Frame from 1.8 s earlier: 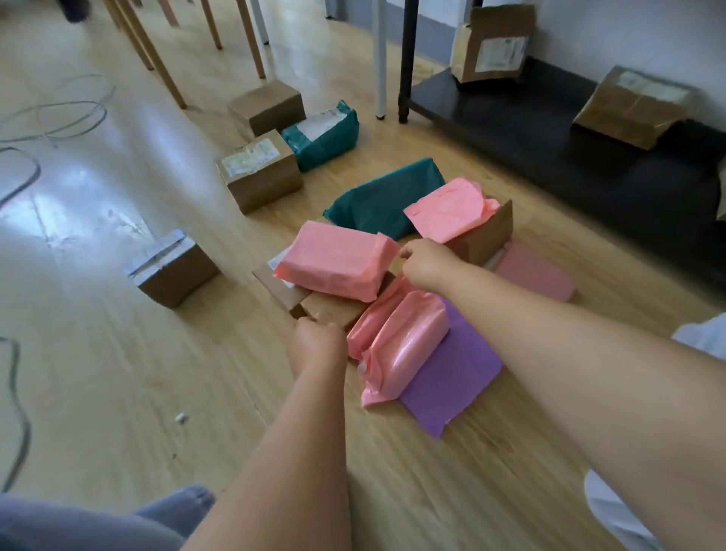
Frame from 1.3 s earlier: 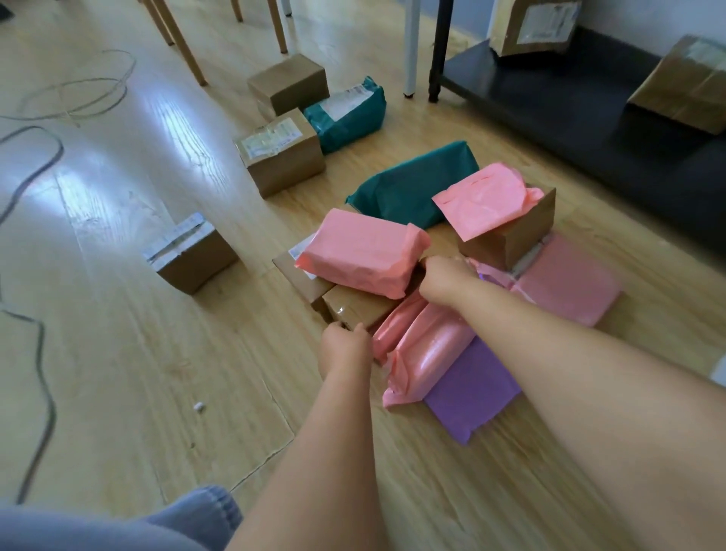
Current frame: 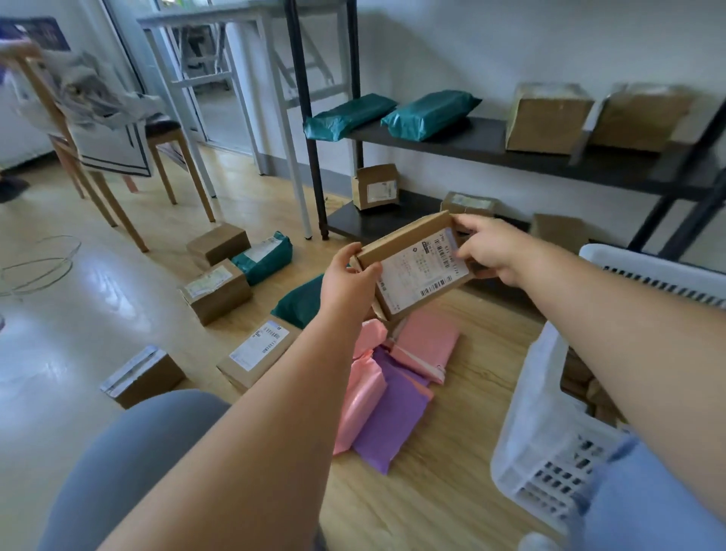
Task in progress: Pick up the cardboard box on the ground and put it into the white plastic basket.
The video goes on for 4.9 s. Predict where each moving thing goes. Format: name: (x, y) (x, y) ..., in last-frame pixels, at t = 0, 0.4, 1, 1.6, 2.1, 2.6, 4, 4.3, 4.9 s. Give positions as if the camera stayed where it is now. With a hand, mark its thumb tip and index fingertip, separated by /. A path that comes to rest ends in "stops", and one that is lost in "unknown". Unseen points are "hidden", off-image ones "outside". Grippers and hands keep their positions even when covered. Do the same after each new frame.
narrow cardboard box with white label: (413, 265) (553, 225) outside outside outside outside stops
flat cardboard box with barcode label: (260, 353) (260, 353) (260, 353) (260, 353) (260, 353) (260, 353) (260, 353) (260, 353) (278, 341)
left hand: (378, 264)/(355, 242) (513, 229)/(490, 208) (695, 286)/(671, 282) outside (716, 383)/(718, 378) (675, 317)/(682, 295) (254, 332)/(248, 320) (251, 337)/(237, 325) (275, 349)/(262, 347)
right hand: (456, 254)/(441, 215) (601, 220)/(597, 197) outside outside outside outside (309, 318)/(312, 314) (288, 342)/(293, 342) (291, 357)/(295, 358)

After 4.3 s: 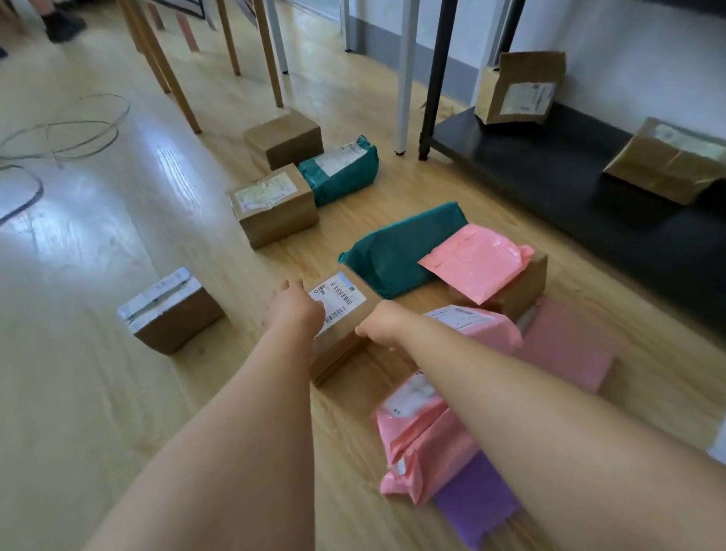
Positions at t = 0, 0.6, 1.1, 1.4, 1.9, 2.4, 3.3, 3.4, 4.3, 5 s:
flat cardboard box with barcode label: (338, 315) (356, 337) (408, 286) (540, 247) outside hidden outside outside outside outside
left hand: (310, 299)/(292, 275) (340, 325)/(322, 315) (390, 264)/(363, 263) (536, 213)/(507, 203) outside unknown
right hand: (364, 326)/(368, 322) (363, 347)/(366, 344) (440, 305)/(426, 297) (601, 278)/(579, 260) outside unknown

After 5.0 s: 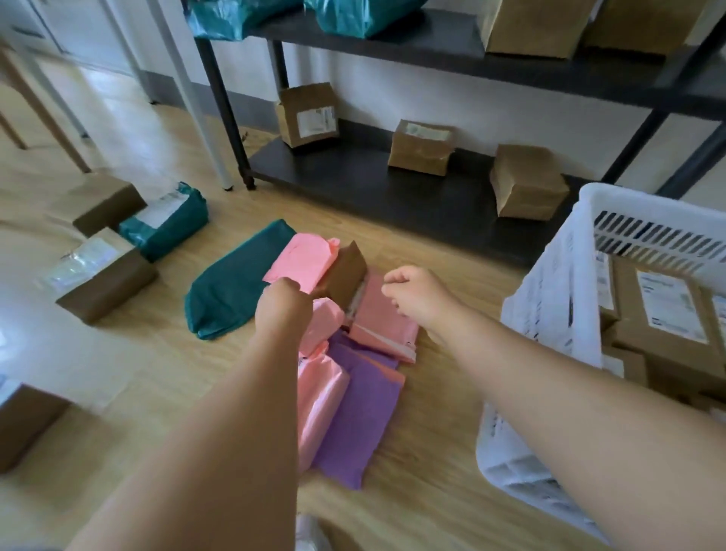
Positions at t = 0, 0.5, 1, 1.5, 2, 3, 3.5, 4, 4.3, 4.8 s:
cardboard box with red-marked label: (341, 274) (341, 274) (334, 275) (384, 264) (511, 238) (622, 245) (651, 244) outside outside outside
left hand: (290, 301)/(296, 301) (289, 300)/(284, 299) (303, 277)/(303, 279) (364, 255)/(357, 258) (485, 218)/(452, 233) (583, 244)/(553, 204) (623, 267)/(578, 237) outside outside (683, 430)/(676, 420)
right hand: (380, 290)/(377, 283) (340, 284)/(350, 271) (340, 278)/(343, 281) (404, 259)/(407, 264) (573, 220)/(558, 226) (676, 230)/(632, 242) (715, 239)/(698, 215) outside outside outside

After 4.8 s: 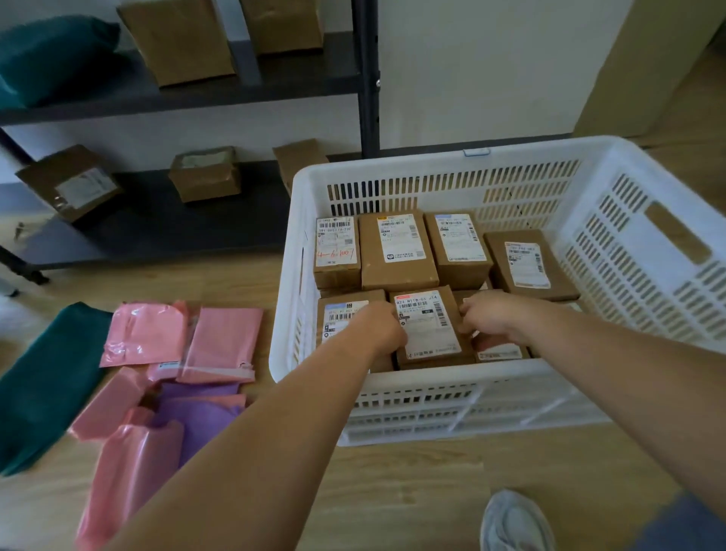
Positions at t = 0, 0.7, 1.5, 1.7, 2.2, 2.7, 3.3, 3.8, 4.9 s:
small cardboard box with taped label: outside outside outside outside outside outside outside outside (149, 176)
left hand: (402, 337)/(406, 330) (296, 278)/(310, 248) outside outside outside outside outside outside (121, 202)/(121, 204)
right hand: (464, 331)/(454, 334) (395, 275)/(388, 257) outside/(2, 351) outside outside outside outside outside (152, 185)/(156, 180)

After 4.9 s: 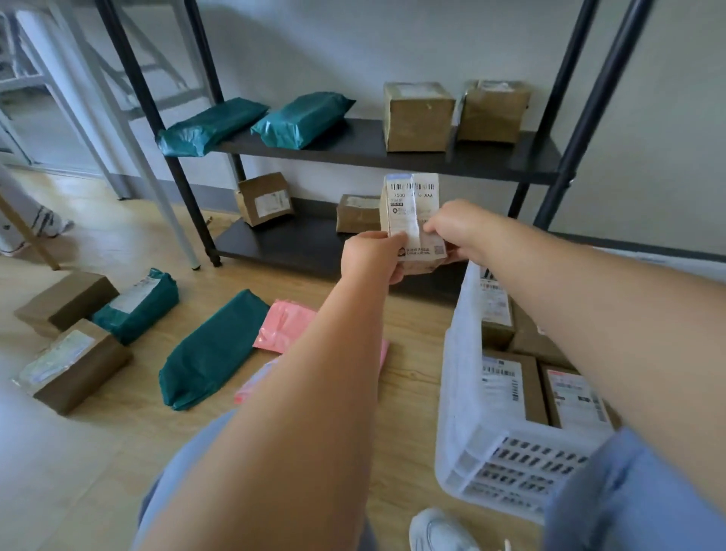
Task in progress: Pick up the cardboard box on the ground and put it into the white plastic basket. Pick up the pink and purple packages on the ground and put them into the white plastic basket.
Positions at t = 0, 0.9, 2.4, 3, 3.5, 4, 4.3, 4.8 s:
small cardboard box with taped label: (413, 220) (654, 325) (643, 389) stops
pink package with orange handwriting: hidden hidden hidden hidden (302, 437) (300, 445) (343, 422) (416, 368)
left hand: (406, 236)/(395, 236) (644, 336)/(640, 343) (372, 306)/(376, 296) (321, 368)/(333, 362) (297, 414)/(283, 407) (285, 436)/(282, 441) (328, 403)/(328, 404) (417, 332)/(410, 343)
right hand: (424, 228)/(420, 225) (676, 334)/(662, 338) (449, 281)/(450, 261) (372, 370)/(370, 363) (346, 423)/(344, 415) (345, 442)/(340, 434) (361, 416)/(356, 410) (434, 396)/(438, 381)

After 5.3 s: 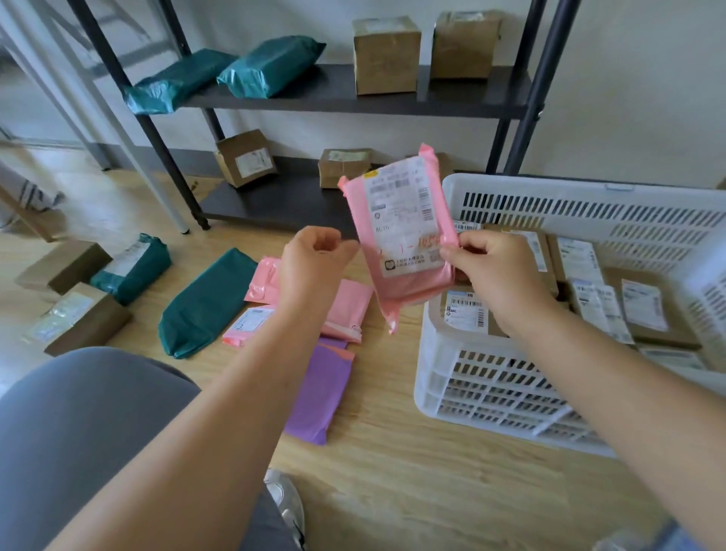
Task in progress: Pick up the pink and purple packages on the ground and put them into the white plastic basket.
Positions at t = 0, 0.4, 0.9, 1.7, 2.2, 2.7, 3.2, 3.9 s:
pink package with orange handwriting: (400, 231) (431, 223) (614, 239) (676, 344) (662, 347) (652, 328) stops
left hand: (356, 239)/(344, 235) (392, 250)/(399, 252) (553, 251)/(556, 259) (608, 343)/(610, 334) (601, 331)/(611, 324) (469, 261)/(481, 246) (272, 346)/(275, 327) (249, 396)/(255, 394)
right hand: (440, 244)/(434, 253) (460, 237)/(455, 237) (623, 264)/(619, 248) (722, 364)/(706, 356) (678, 352)/(677, 353) (559, 239)/(547, 230) (327, 290)/(318, 288) (320, 353)/(321, 350)

